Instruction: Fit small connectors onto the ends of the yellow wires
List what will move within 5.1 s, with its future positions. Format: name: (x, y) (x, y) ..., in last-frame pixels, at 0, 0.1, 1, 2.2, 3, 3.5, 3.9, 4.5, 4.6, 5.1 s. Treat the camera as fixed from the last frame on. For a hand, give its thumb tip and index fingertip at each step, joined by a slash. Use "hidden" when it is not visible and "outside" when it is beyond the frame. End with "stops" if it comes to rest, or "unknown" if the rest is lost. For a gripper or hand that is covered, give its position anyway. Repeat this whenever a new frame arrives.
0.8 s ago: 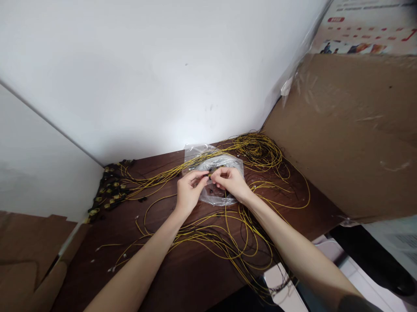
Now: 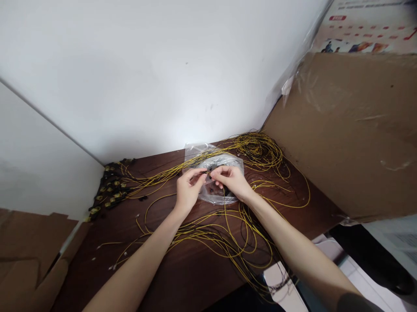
yellow and black wire pair: (225, 198) (225, 198) (207, 194) (208, 195) (210, 193) (208, 195) (208, 195) (203, 203) stops
left hand: (207, 176)/(208, 170) (207, 176)/(207, 170) (208, 176)/(211, 174) (211, 177)/(215, 179) (213, 179)/(215, 178) (213, 180)/(214, 179) (212, 179)/(214, 180) (212, 180)/(212, 178) (212, 180)/(211, 180) (212, 180)/(209, 184)
right hand: (210, 174)/(213, 179) (210, 174)/(214, 178) (211, 173)/(210, 169) (217, 166)/(221, 172) (222, 161)/(224, 167) (216, 167)/(215, 168) (214, 170)/(213, 169) (209, 177)/(215, 182) (209, 176)/(216, 182) (210, 177)/(218, 182)

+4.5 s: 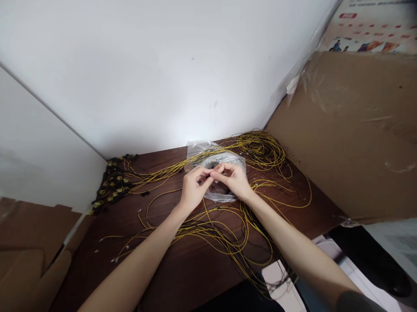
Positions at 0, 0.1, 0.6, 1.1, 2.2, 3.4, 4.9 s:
yellow and black wire pair: (205, 199) (204, 199) (206, 201) (206, 201) (206, 192) (207, 198) (210, 188)
left hand: (215, 177)/(215, 175) (214, 178)/(213, 177) (214, 178)/(211, 181) (215, 179)/(211, 183) (213, 174)/(214, 173) (214, 175)/(216, 176) (212, 171)/(211, 172)
right hand: (212, 174)/(217, 180) (212, 173)/(218, 179) (212, 174)/(220, 180) (213, 173)/(220, 179) (216, 168)/(217, 168) (214, 171)/(216, 183) (218, 162)/(214, 170)

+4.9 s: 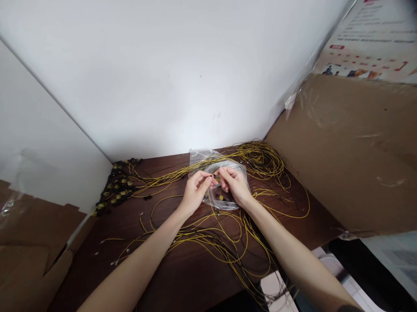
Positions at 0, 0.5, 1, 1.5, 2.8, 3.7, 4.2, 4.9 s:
small black connector: (213, 177) (213, 177) (213, 177) (214, 177) (215, 177) (206, 172) (206, 173) (216, 178)
yellow and black wire pair: (211, 194) (210, 194) (209, 195) (210, 196) (218, 189) (214, 179) (212, 180) (219, 176)
left hand: (214, 178)/(213, 179) (214, 179)/(213, 181) (214, 178)/(213, 181) (216, 179)/(215, 180) (219, 181)/(217, 185) (208, 173)/(209, 174) (209, 173)/(209, 174) (219, 181)/(219, 186)
right hand: (220, 170)/(216, 177) (216, 175)/(217, 179) (221, 172)/(218, 169) (222, 170)/(223, 172) (220, 173)/(221, 173) (216, 178)/(216, 183) (216, 176)/(214, 183) (219, 173)/(221, 179)

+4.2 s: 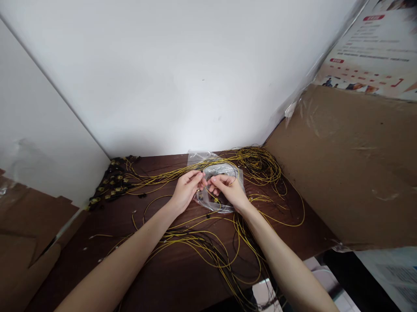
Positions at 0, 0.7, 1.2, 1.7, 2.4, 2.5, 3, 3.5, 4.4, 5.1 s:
small black connector: (202, 174) (212, 180) (210, 180) (211, 180) (211, 181) (211, 180) (212, 182) stops
yellow and black wire pair: (208, 182) (215, 178) (213, 178) (214, 179) (213, 180) (214, 180) (217, 177) (218, 178) stops
left hand: (205, 175)/(206, 176) (215, 183)/(214, 188) (210, 179)/(212, 188) (214, 183)/(214, 190) stops
right hand: (212, 178)/(209, 185) (215, 176)/(217, 181) (214, 177)/(215, 182) (214, 177)/(215, 184) (214, 178)/(214, 182) (214, 179)/(214, 183) (222, 171)/(220, 174) (223, 171)/(223, 175) (227, 168)/(228, 175) (229, 167)/(229, 175)

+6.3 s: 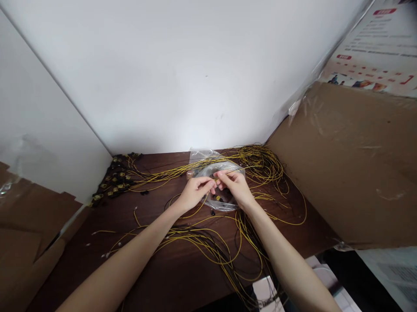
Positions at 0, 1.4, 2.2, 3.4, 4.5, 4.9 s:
yellow and black wire pair: (218, 179) (219, 178) (218, 177) (225, 175) (220, 178) (219, 178)
right hand: (218, 173)/(214, 177) (223, 169)/(222, 176) (221, 171)/(220, 176) (234, 164)/(234, 175) (224, 173)/(224, 169) (224, 173)/(225, 170)

